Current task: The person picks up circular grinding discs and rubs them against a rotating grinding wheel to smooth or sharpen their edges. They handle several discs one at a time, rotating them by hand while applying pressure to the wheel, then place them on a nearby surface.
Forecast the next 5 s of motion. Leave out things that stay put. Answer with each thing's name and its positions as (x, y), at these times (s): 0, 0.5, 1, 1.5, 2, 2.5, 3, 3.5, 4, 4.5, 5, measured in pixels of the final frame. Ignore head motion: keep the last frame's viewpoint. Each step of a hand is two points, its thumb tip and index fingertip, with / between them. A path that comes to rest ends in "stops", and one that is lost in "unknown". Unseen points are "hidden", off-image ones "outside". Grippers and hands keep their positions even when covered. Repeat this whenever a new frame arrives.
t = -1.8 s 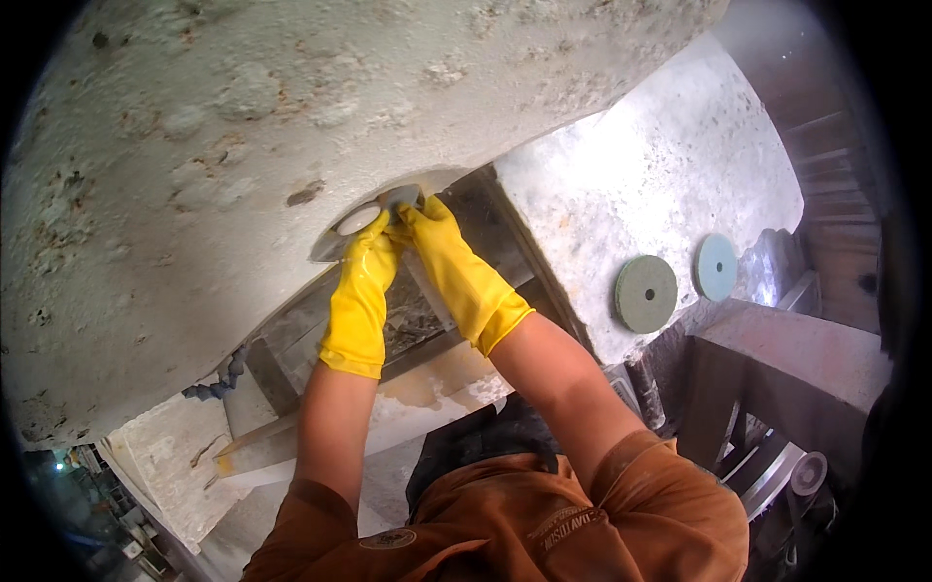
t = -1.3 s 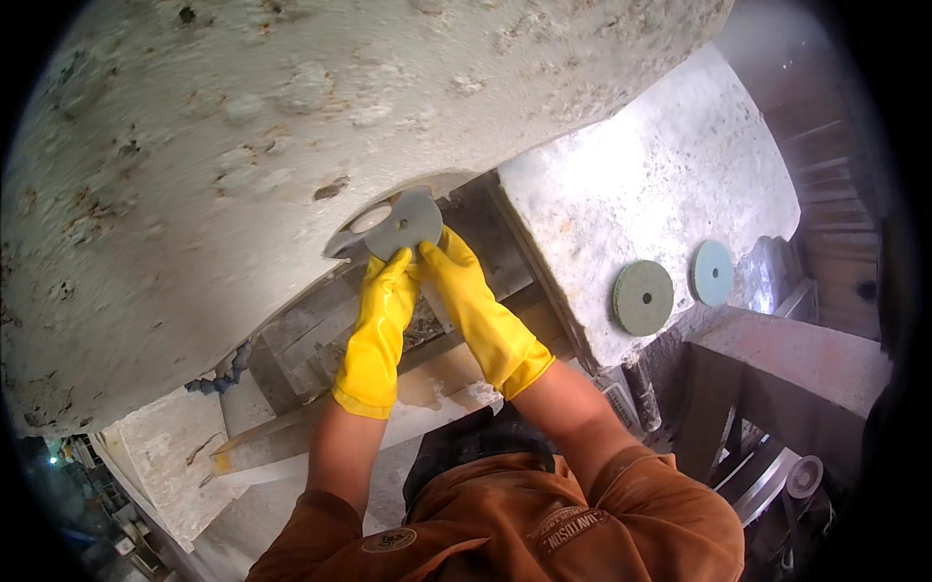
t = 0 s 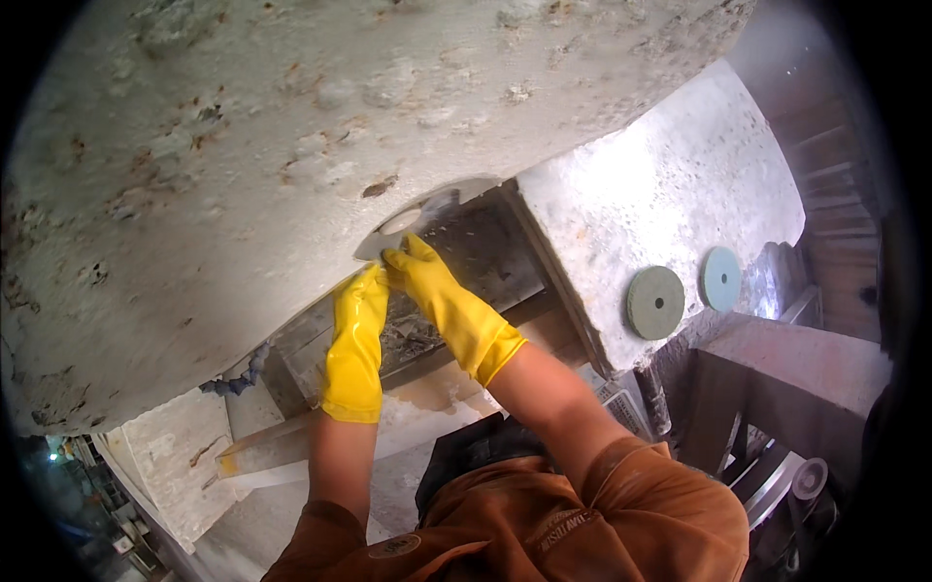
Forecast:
gray grinding disc: (376, 244) (388, 249) (357, 241) (387, 262) (369, 260) (366, 262) (362, 264) (399, 293) (391, 262) (394, 258) (396, 254)
left hand: (375, 266)/(378, 260) (389, 277)/(383, 257) (358, 248)/(361, 244) (399, 296)/(386, 268) (372, 287)/(369, 266) (346, 261)/(344, 253) (364, 290)/(355, 270) (374, 311)/(381, 296) (380, 281)/(392, 271) (375, 256)/(386, 245) (387, 255)/(382, 243)
right hand: (392, 250)/(391, 236) (408, 266)/(403, 245) (391, 232)/(387, 222) (414, 283)/(408, 258) (388, 275)/(384, 253) (358, 244)/(355, 236) (378, 273)/(371, 256) (431, 289)/(417, 269) (417, 293)/(414, 268) (401, 249)/(398, 236) (401, 228)/(397, 229)

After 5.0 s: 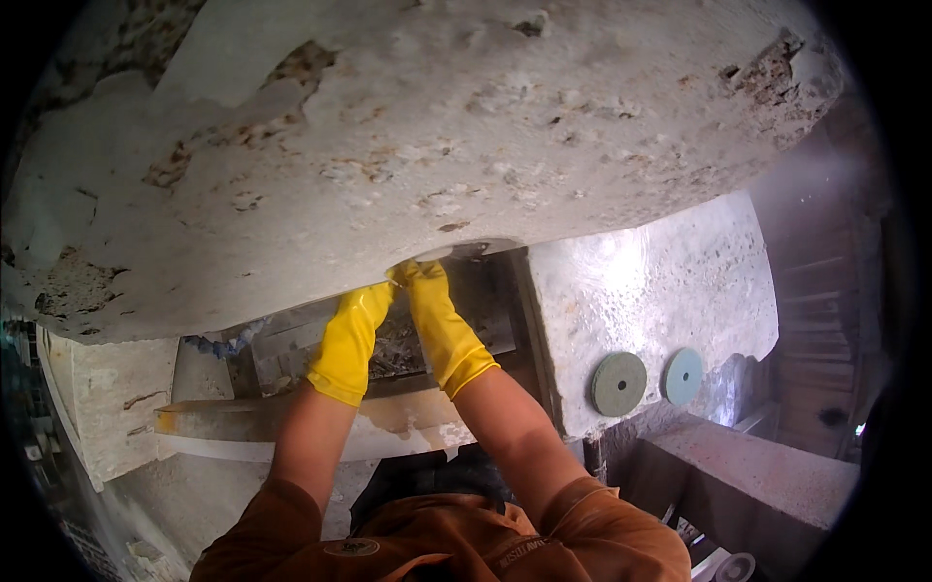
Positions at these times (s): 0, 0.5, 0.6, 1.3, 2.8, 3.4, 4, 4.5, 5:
gray grinding disc: (395, 280) (397, 277) (400, 276) hidden (385, 279) (405, 309) (395, 282) (406, 280) (416, 278)
left hand: (381, 278)/(379, 265) (392, 300)/(395, 284) (394, 300)/(397, 284) (388, 257)/(392, 250) (383, 291)/(384, 276) (380, 324)/(390, 319) (383, 294)/(387, 283) (380, 271)/(385, 260) (390, 291)/(397, 283)
right hand: (405, 258)/(401, 257) (410, 307)/(415, 282) (409, 308)/(418, 281) (401, 264)/(402, 253) (397, 300)/(400, 276) (432, 311)/(424, 312) (407, 309)/(407, 288) (405, 272)/(405, 262) (412, 294)/(410, 286)

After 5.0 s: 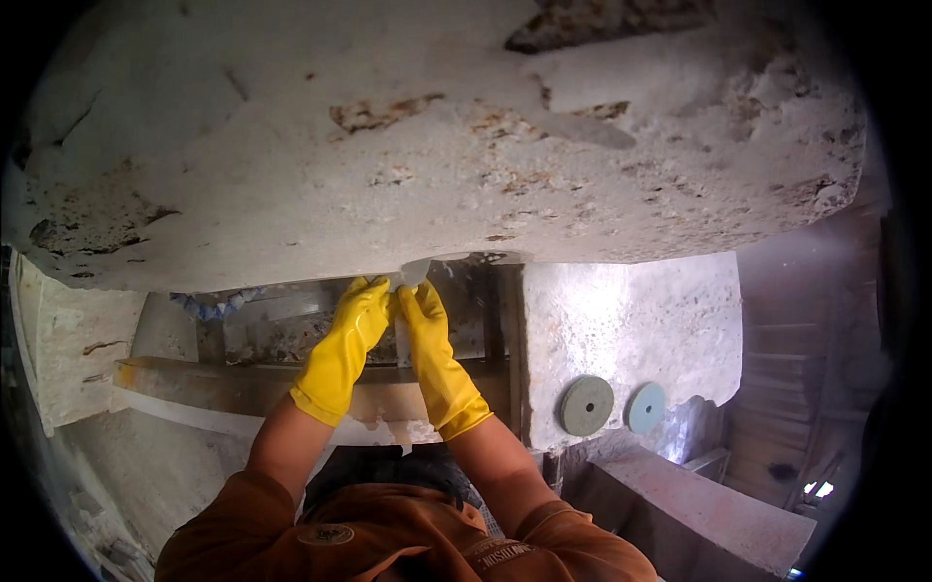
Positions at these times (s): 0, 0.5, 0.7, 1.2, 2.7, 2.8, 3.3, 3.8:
gray grinding disc: (406, 271) (400, 270) (397, 269) (390, 268) (652, 395) stops
olive green grinding disc: (588, 406) (588, 406) (588, 406) (588, 406) (588, 406) (588, 406) (578, 404) (512, 373)
left hand: (376, 278)/(384, 272) (382, 238)/(388, 229) (383, 253)/(389, 243) (386, 296)/(389, 273) (559, 431)/(597, 374) (561, 428)/(597, 372) (556, 414)/(591, 376) (479, 385)/(483, 364)
right hand: (401, 286)/(400, 277) (405, 246)/(399, 249) (400, 257)/(395, 250) (403, 302)/(404, 278) (649, 423)/(635, 422) (648, 431)/(636, 427) (591, 419)/(592, 404) (541, 388)/(541, 368)

